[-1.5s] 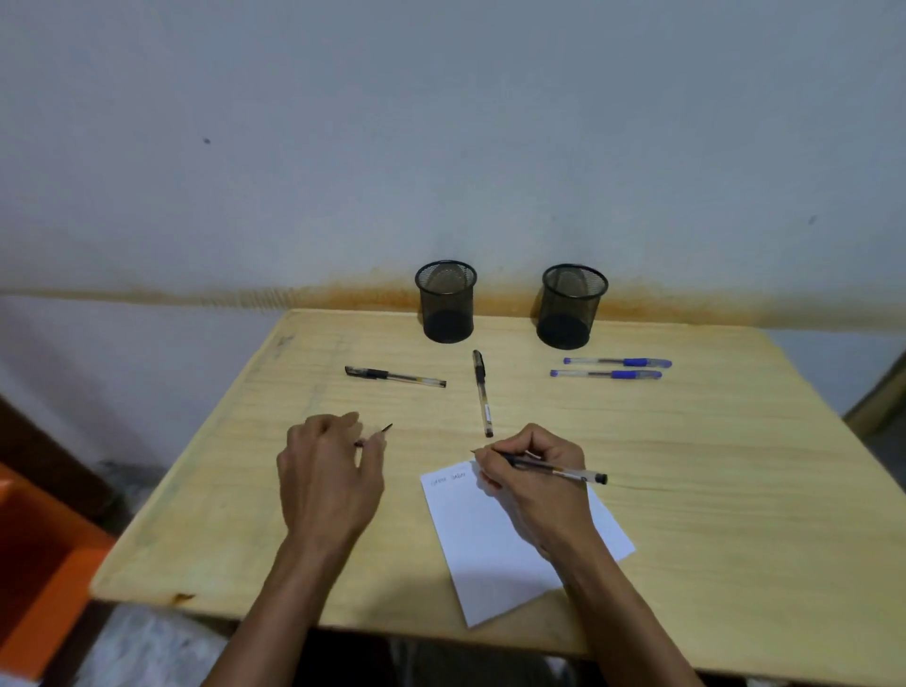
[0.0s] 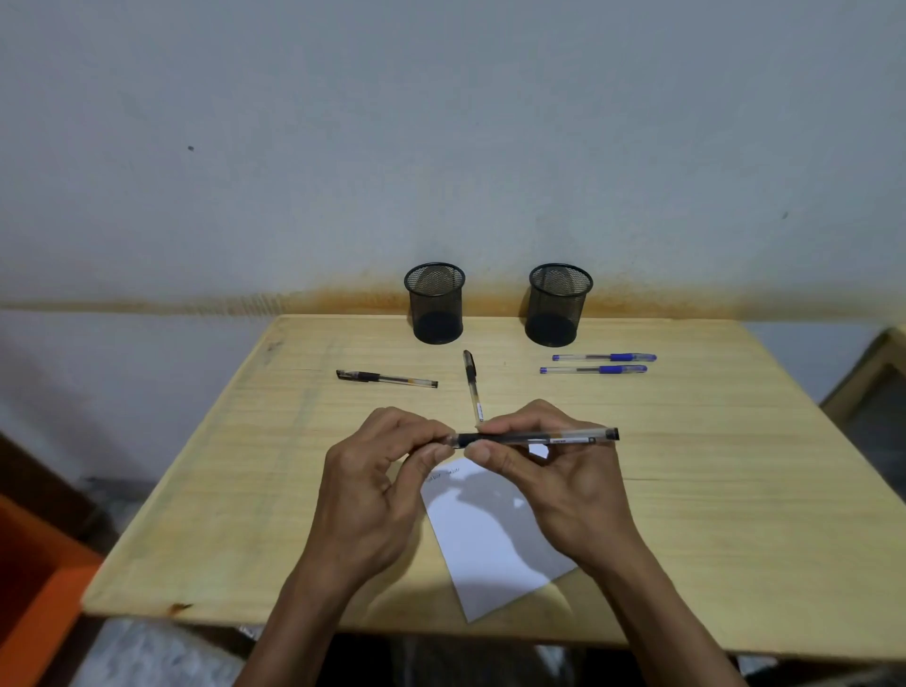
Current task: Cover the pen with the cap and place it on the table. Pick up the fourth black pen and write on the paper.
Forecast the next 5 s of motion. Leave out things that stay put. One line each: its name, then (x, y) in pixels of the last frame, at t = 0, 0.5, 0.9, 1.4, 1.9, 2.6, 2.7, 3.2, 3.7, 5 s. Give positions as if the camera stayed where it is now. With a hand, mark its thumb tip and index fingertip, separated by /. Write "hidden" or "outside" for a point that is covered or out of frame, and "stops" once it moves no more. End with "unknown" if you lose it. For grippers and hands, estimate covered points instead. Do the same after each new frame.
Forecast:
black gel pen: (531, 438) (505, 433) (507, 407) (486, 379) (485, 383) stops
black pen cap: (443, 442) (438, 439) (456, 393) (482, 361) stops
black gel pen: (388, 380) (388, 380) (388, 380) (388, 380) (388, 380) (427, 389) (450, 405) (542, 420) (655, 385) (539, 458)
black pen cap: (348, 375) (348, 375) (348, 375) (348, 375) (348, 375) (374, 390) (391, 412) (468, 439) (398, 435) (394, 433)
left hand: (434, 442)/(449, 434) (437, 439)/(451, 431) (439, 437)/(426, 384) (425, 473)/(401, 443) (424, 474)/(401, 450) (386, 438)/(367, 424) (383, 437)/(369, 399) (471, 443)/(475, 429) (397, 443)/(405, 442) (448, 518)/(434, 475)
right hand: (473, 450)/(484, 434) (503, 433)/(508, 411) (504, 409)/(508, 403) (494, 370)/(494, 389) (421, 358)/(431, 356) (449, 388)/(453, 385) (474, 402)/(476, 393) (508, 423)/(505, 417) (618, 377)/(615, 400) (488, 472)/(491, 465)

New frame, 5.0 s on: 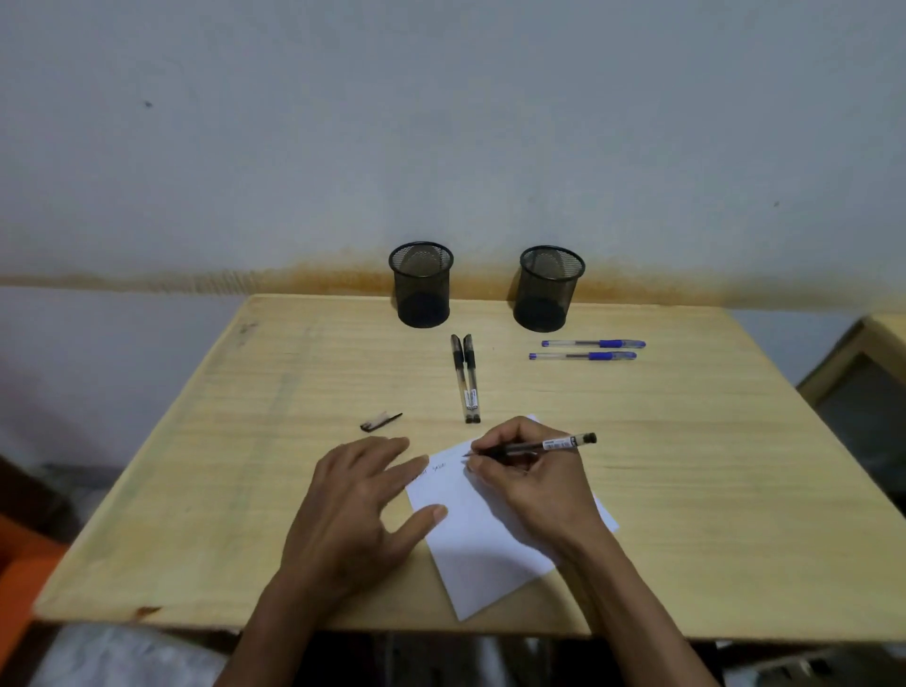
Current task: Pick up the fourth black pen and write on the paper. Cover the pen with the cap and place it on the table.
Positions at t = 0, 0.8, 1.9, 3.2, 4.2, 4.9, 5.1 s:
black gel pen: (531, 448) (510, 453) (515, 451) (549, 440) (541, 434) (528, 415) (516, 407)
black pen cap: (379, 421) (379, 421) (379, 421) (379, 421) (397, 409) (434, 429) (426, 423)
left hand: (437, 510)/(421, 465) (435, 509)/(424, 472) (437, 509)/(424, 470) (438, 507)/(423, 471) (396, 414)/(398, 408) (414, 435)/(427, 425) (413, 421)/(429, 414)
right hand: (479, 462)/(483, 455) (460, 462)/(476, 467) (465, 461)/(483, 467) (495, 444)/(504, 452) (478, 430)/(489, 426) (468, 426)/(480, 418) (453, 422)/(465, 411)

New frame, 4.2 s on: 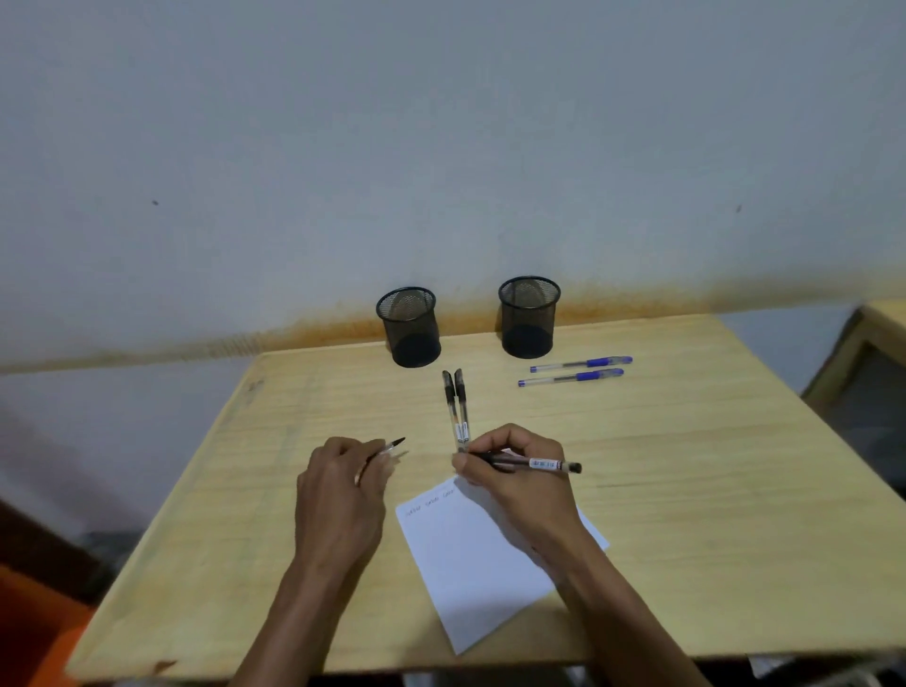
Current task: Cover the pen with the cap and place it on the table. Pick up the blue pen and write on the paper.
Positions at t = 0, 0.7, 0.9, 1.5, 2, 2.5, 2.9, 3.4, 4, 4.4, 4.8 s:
black gel pen: (517, 460) (489, 443) (477, 436) (457, 441) (474, 396) (472, 407) (467, 413) stops
black pen cap: (386, 449) (411, 465) (402, 460) (390, 453) (453, 367) (473, 377) (465, 379) stops
blue gel pen: (571, 378) (571, 378) (571, 378) (571, 378) (571, 378) (571, 378) (571, 378) (570, 383) (510, 451) (492, 470) (474, 453)
blue pen cap: (612, 373) (612, 373) (612, 373) (612, 373) (612, 373) (612, 373) (612, 373) (556, 410) (452, 480) (429, 501) (412, 492)
left hand: (386, 454)/(389, 448) (391, 474)/(404, 463) (386, 461)/(402, 452) (380, 454)/(392, 446) (425, 502)/(389, 442) (427, 517)/(397, 465) (427, 519)/(397, 471) (429, 518)/(397, 463) (431, 505)/(416, 459) (419, 501)/(431, 497) (411, 493)/(418, 503)
right hand: (461, 462)/(470, 458) (434, 461)/(446, 452) (420, 458)/(432, 446) (451, 439)/(458, 410) (477, 397)/(480, 404) (478, 394)/(479, 406) (523, 374)/(523, 371) (571, 377)/(572, 378) (490, 451)/(493, 453) (470, 471)/(471, 474) (455, 455)/(456, 459)

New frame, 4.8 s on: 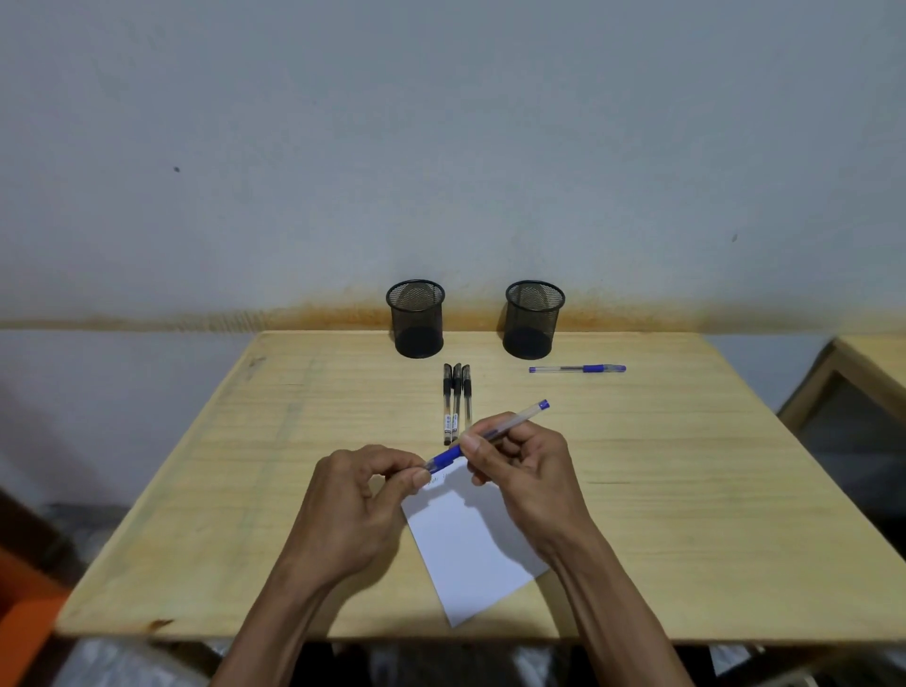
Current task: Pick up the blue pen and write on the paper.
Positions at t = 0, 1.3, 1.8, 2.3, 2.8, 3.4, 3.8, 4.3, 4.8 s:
blue gel pen: (484, 438) (536, 436) (515, 443) (493, 448) (491, 448) (494, 447) (494, 450) (497, 448) (525, 436)
blue pen cap: (422, 470) (379, 434) stops
left hand: (420, 471)/(427, 480) (378, 435)/(375, 431) (449, 517)/(442, 473) (448, 519)/(438, 487) stops
right hand: (466, 438)/(467, 441) (517, 449)/(517, 444) (483, 465)/(484, 461) (470, 475)/(477, 475) (472, 478)/(488, 483) (474, 478)/(489, 481) (477, 481)/(491, 483) (478, 479)/(492, 481) (498, 458)/(511, 457)

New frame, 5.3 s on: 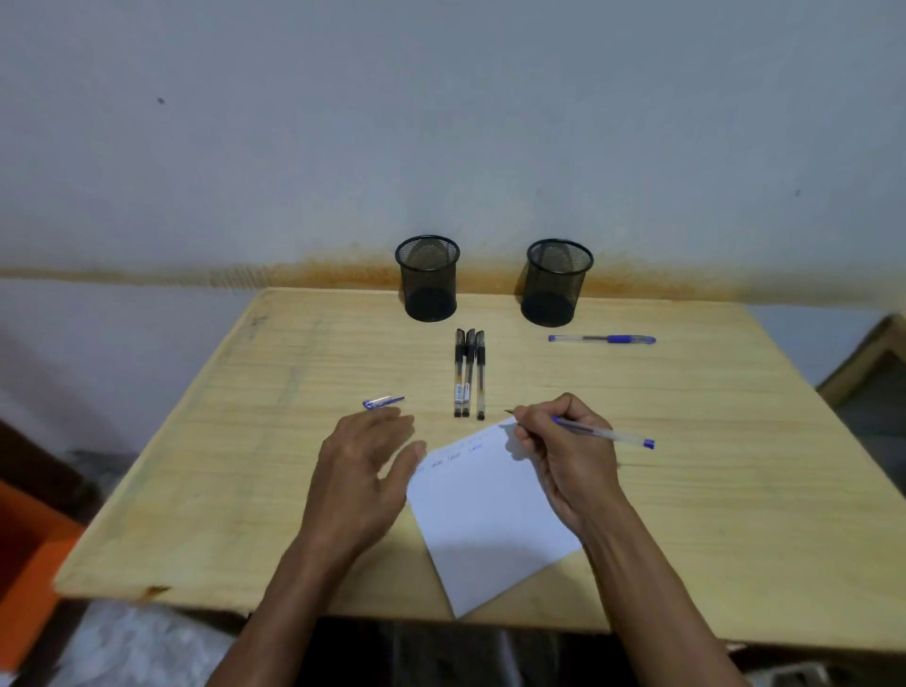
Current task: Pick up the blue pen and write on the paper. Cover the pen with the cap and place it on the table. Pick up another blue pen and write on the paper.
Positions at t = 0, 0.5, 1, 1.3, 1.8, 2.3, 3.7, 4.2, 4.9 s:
blue gel pen: (583, 428) (567, 431) (558, 412) (548, 417) (548, 428) (522, 418) (509, 380) stops
blue pen cap: (382, 402) (392, 400) (450, 418) (454, 433) (453, 438) (448, 420) (506, 345) stops
blue gel pen: (602, 339) (602, 339) (602, 339) (602, 339) (602, 339) (602, 339) (590, 339) (589, 345) (560, 441)
blue pen cap: (644, 340) (644, 340) (644, 340) (644, 340) (644, 340) (644, 340) hidden hidden (471, 443)
left hand: (421, 449)/(414, 425) (381, 409)/(383, 406) (431, 430)/(440, 418) (441, 438)/(448, 426) (446, 438)/(458, 428) (441, 424)/(452, 413) (434, 462)/(414, 423) (440, 459)/(415, 420) (481, 449)/(489, 430)
right hand: (517, 415)/(535, 424) (504, 420)/(511, 420) (510, 409)/(509, 394) (496, 417)/(494, 415) (491, 432)/(492, 429) (523, 416)/(521, 400) (588, 333)/(585, 330) (583, 336)/(585, 344) (503, 456)/(509, 432)

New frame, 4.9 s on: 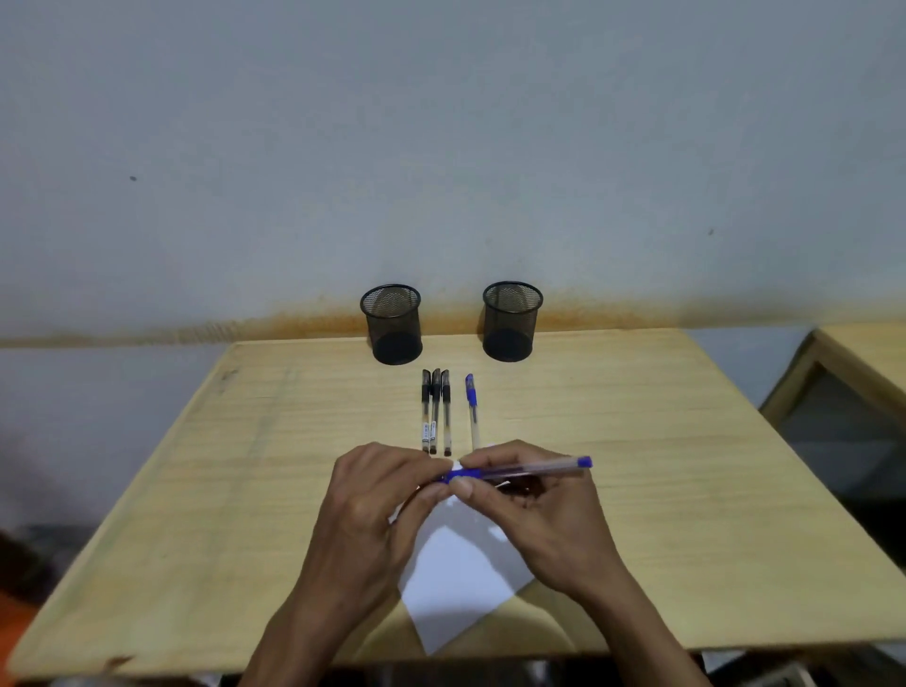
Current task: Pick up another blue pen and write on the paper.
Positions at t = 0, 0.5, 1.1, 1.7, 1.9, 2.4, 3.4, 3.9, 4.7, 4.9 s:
blue gel pen: (512, 470) (641, 458) (533, 480) (532, 480) (530, 486) (537, 491) (529, 482) stops
blue pen cap: (436, 480) (271, 457) (369, 449) stops
white sheet of paper: (471, 551) (471, 551) (471, 551) (498, 555) (505, 556) (484, 556) stops
left hand: (439, 484)/(447, 465) (282, 461)/(288, 454) (370, 456)/(367, 452) (405, 483)/(405, 466) (427, 506)/(426, 489) (421, 519)/(435, 494) (428, 522)/(435, 495) stops
right hand: (458, 489)/(463, 465) (550, 451)/(581, 452) (479, 474)/(482, 462) (481, 477)/(483, 465) (487, 480)/(483, 478) (477, 498)/(481, 492) (479, 490)/(496, 496) (480, 489)/(497, 493) (486, 493)/(501, 494) (487, 493)/(504, 495)

